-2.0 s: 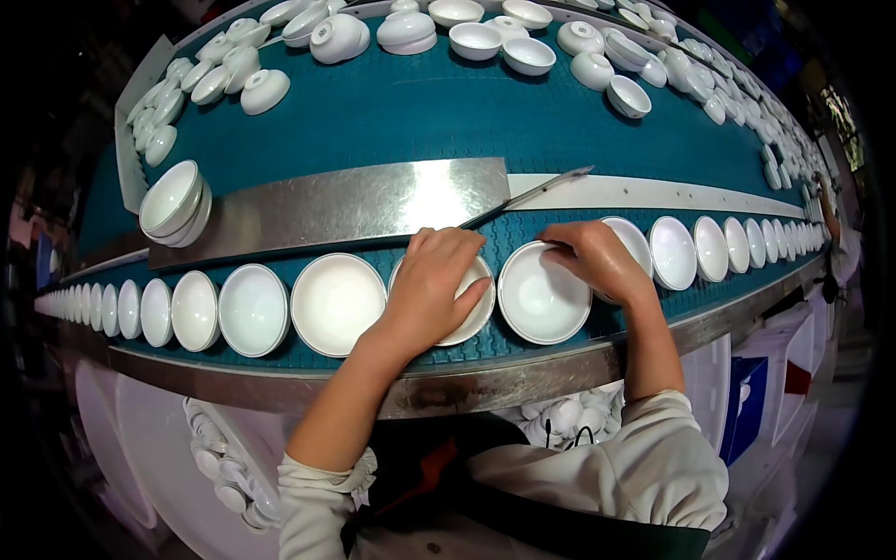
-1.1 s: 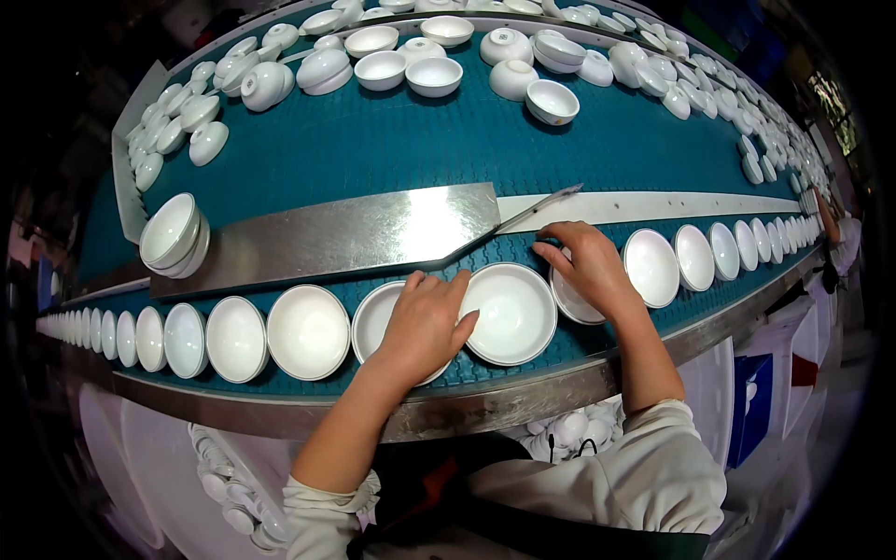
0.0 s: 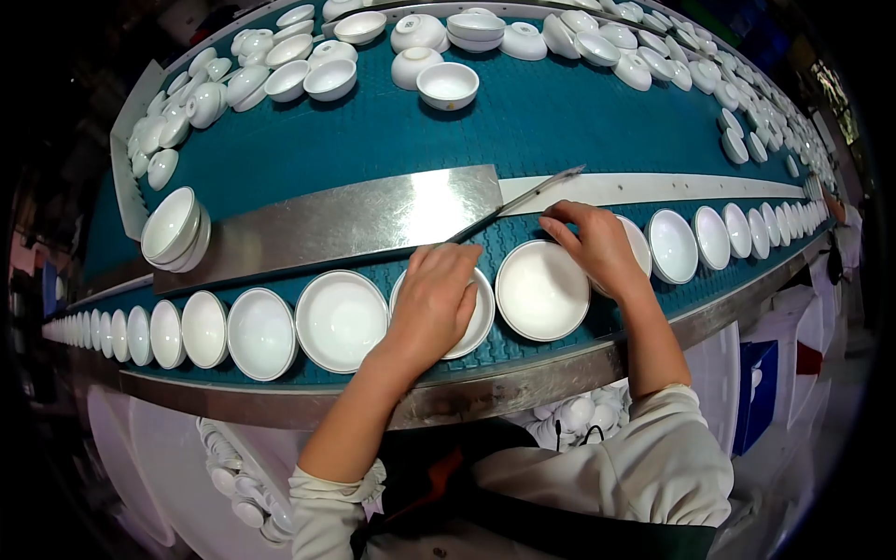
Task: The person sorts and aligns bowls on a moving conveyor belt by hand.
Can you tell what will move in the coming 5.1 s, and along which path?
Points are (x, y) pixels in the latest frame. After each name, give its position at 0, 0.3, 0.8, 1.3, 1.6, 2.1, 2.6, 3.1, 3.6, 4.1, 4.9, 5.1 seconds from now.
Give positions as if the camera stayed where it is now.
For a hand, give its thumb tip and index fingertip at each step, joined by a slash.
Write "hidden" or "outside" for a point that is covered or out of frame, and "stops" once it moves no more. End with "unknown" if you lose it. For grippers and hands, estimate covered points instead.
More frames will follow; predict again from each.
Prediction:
white ceramic bowl: (711, 238) (711, 238) (711, 238) (711, 238) (711, 238) (711, 238) (707, 249) (732, 182) (806, 199) stops
white ceramic bowl: (655, 63) (655, 63) (655, 63) (655, 63) (655, 63) (655, 63) (655, 63) (655, 63) (655, 63) (644, 50) (741, 252) (741, 250)
left hand: (469, 285)/(477, 245) (505, 287)/(507, 250) (592, 273)/(589, 236) (636, 253)/(642, 216) (650, 263)/(653, 232) (691, 250)/(689, 221) (687, 239)/(681, 226) (662, 180)/(648, 163) (722, 199)/(714, 198) (708, 246)/(699, 242) (761, 300)/(763, 298) (770, 287)/(774, 282)
right hand: (544, 222)/(552, 221) (587, 213)/(593, 208) (632, 212)/(633, 206) (667, 212)/(666, 214) (686, 208)/(683, 204) (709, 211)/(706, 209) (725, 210)/(721, 206) (742, 203)/(736, 194) (732, 139)/(727, 120) (648, 64)/(635, 59) (749, 229)/(737, 223) (776, 215)/(765, 195)

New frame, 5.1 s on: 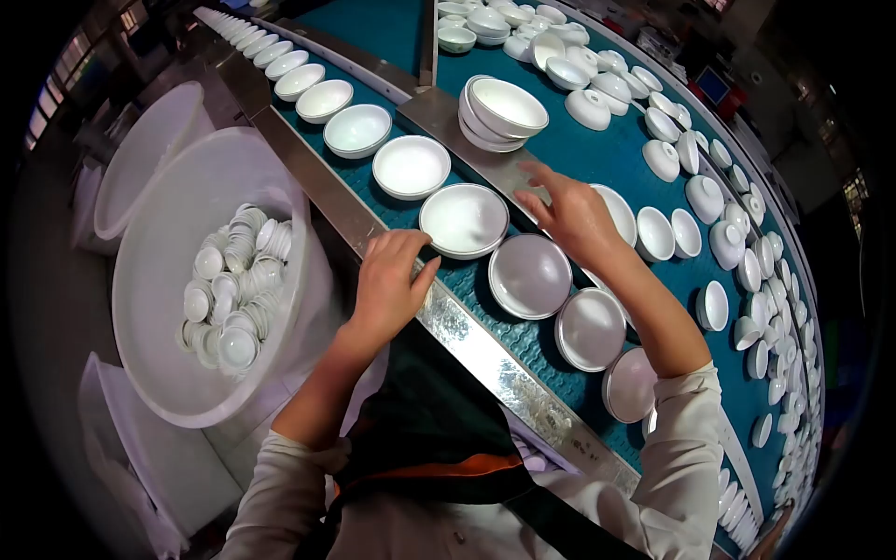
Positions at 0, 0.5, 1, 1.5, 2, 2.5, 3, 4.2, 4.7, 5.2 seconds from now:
white ceramic bowl: (612, 217) (639, 242) (647, 212) (623, 223) stops
left hand: (433, 263)/(427, 241) (467, 255)/(471, 244) (499, 299)/(508, 272) (631, 470)/(633, 464) (671, 521)/(672, 515) (694, 465)/(707, 453) (709, 485)/(720, 474) (729, 500)/(736, 495) (731, 508)/(738, 501) (725, 512)/(733, 505)
right hand: (522, 198)/(531, 174) (655, 228)/(647, 233) (650, 181)/(637, 167) (725, 422)/(723, 412) (740, 455)/(743, 449) (730, 469)/(732, 464) (734, 478)/(734, 474) (741, 497)/(740, 494) (740, 503)/(739, 501) (746, 507)/(746, 503)

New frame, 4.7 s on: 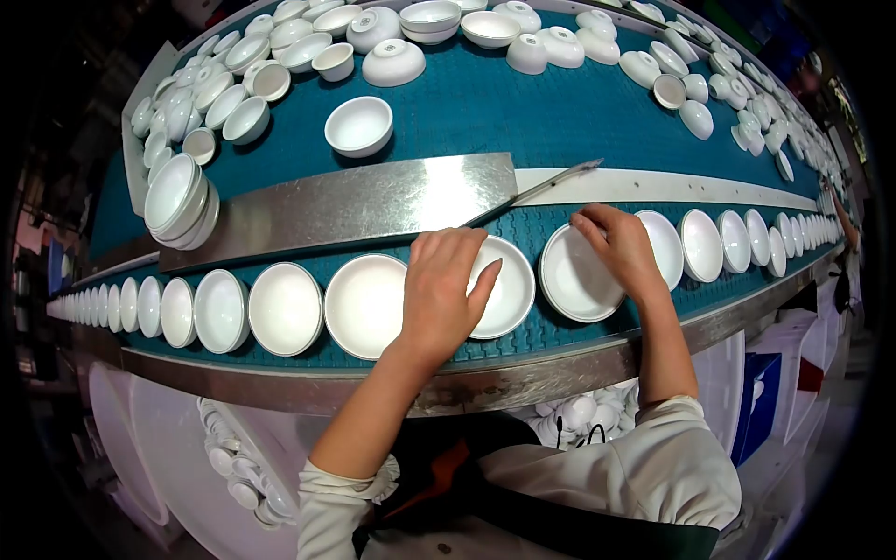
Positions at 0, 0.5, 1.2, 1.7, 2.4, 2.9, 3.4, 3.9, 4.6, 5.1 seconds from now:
white ceramic bowl: (776, 252) (776, 252) (776, 252) (776, 252) (776, 252) (776, 252) (777, 254) (802, 242) (820, 211) (829, 223)
left hand: (492, 265)/(485, 236) (545, 270)/(545, 242) (552, 275)/(532, 246) (542, 263)/(508, 243) (724, 220)/(720, 195) (746, 238)/(744, 213) (736, 238)/(735, 223) (783, 242)/(775, 221) (786, 204)/(778, 193) (798, 221)/(792, 210)
right hand: (579, 221)/(581, 216) (636, 207)/(636, 200) (687, 208)/(684, 201) (716, 208)/(711, 201) (746, 206)/(741, 200) (756, 217)/(752, 209) (763, 244)/(759, 230) (783, 228)/(779, 220) (800, 245)/(806, 223) (797, 250)/(798, 237)

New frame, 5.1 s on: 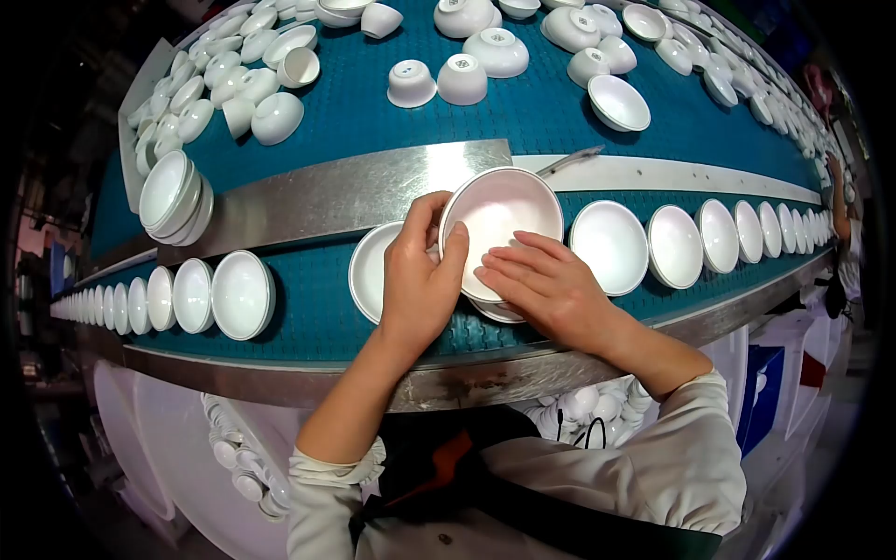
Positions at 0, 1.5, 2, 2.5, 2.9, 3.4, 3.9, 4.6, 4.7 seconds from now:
white ceramic bowl: (500, 231) (357, 307) (635, 372) (635, 372) hidden hidden hidden hidden hidden
left hand: (464, 226)/(457, 198) (350, 314)/(310, 310) (699, 262)/(701, 242) (724, 255)/(725, 243) (740, 256)/(742, 249) (750, 253)/(753, 252) (770, 246)/(770, 248) (769, 220)/(771, 207) (785, 222)/(787, 208)
right hand: (508, 300)/(483, 268) (682, 343)/(677, 332) (708, 313)/(707, 311) (738, 306)/(736, 299) (748, 306)/(744, 297) (765, 302)/(762, 293) (784, 297)/(780, 289) (794, 292)/(791, 285) (793, 304)/(789, 298)

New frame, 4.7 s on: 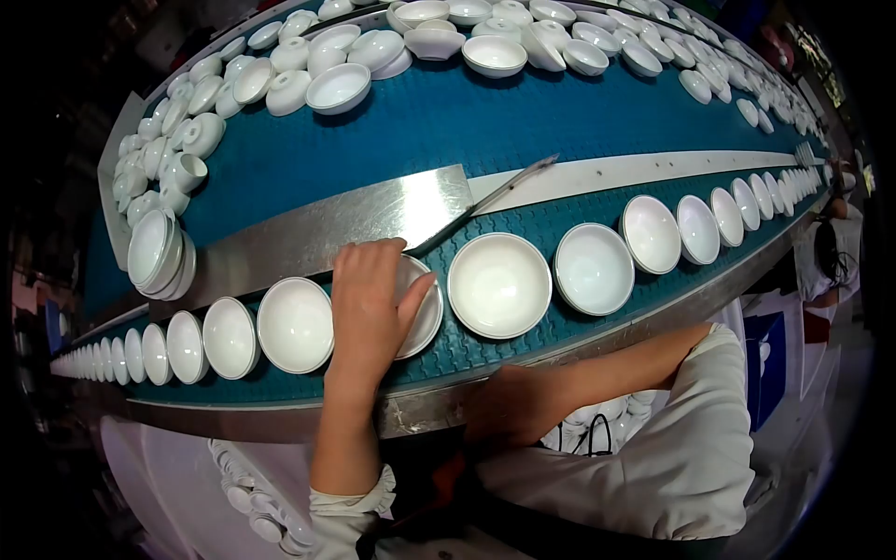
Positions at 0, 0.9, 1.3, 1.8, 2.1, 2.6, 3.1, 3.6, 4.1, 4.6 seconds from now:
left hand: (422, 280)/(407, 248) (558, 241)/(557, 211) (609, 233)/(616, 204) (668, 233)/(668, 205) (693, 212)/(693, 185) (702, 213)/(705, 187) (728, 208)/(723, 186) (752, 201)/(750, 181) (750, 189)/(750, 173) (758, 191)/(755, 177)
right hand: (481, 451)/(477, 435) (593, 415)/(587, 407) (635, 386)/(622, 387) (686, 360)/(679, 356) (705, 342)/(698, 341) (735, 324)/(731, 318) (752, 304)/(749, 302) (764, 292)/(762, 289) (776, 279)/(774, 276) (784, 271)/(781, 268)

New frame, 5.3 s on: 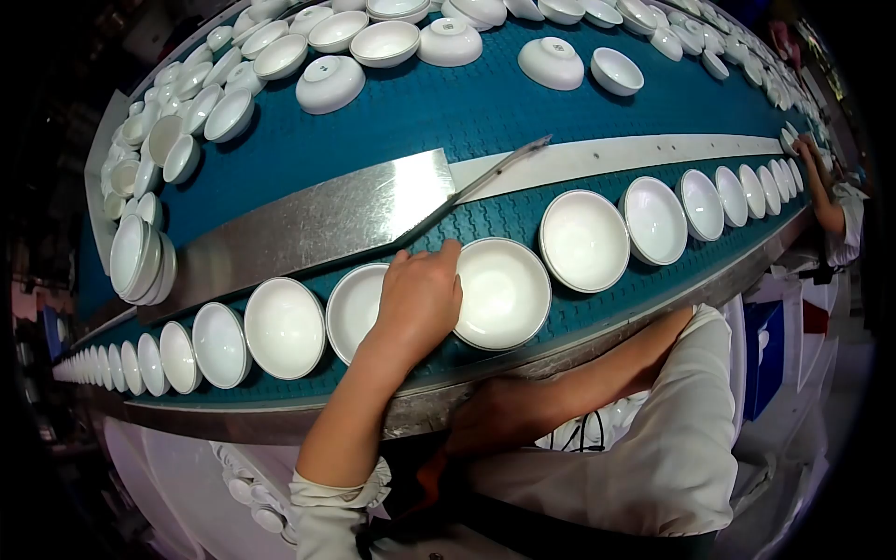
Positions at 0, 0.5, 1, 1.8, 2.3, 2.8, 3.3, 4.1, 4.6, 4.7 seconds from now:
left hand: (451, 279)/(452, 259) (555, 257)/(538, 213) (576, 240)/(560, 210) (630, 237)/(612, 210) (624, 233)/(607, 216) (631, 205)/(634, 191) (694, 185)/(693, 185) (731, 144)/(721, 140) (749, 145)/(743, 138) (752, 161)/(745, 157)
right hand: (468, 456)/(460, 451) (545, 440)/(538, 429) (608, 409)/(602, 403) (686, 361)/(679, 360) (727, 328)/(721, 328) (746, 311)/(740, 310) (760, 295)/(756, 293) (778, 277)/(775, 275) (785, 267)/(782, 264) (787, 264)/(784, 262)

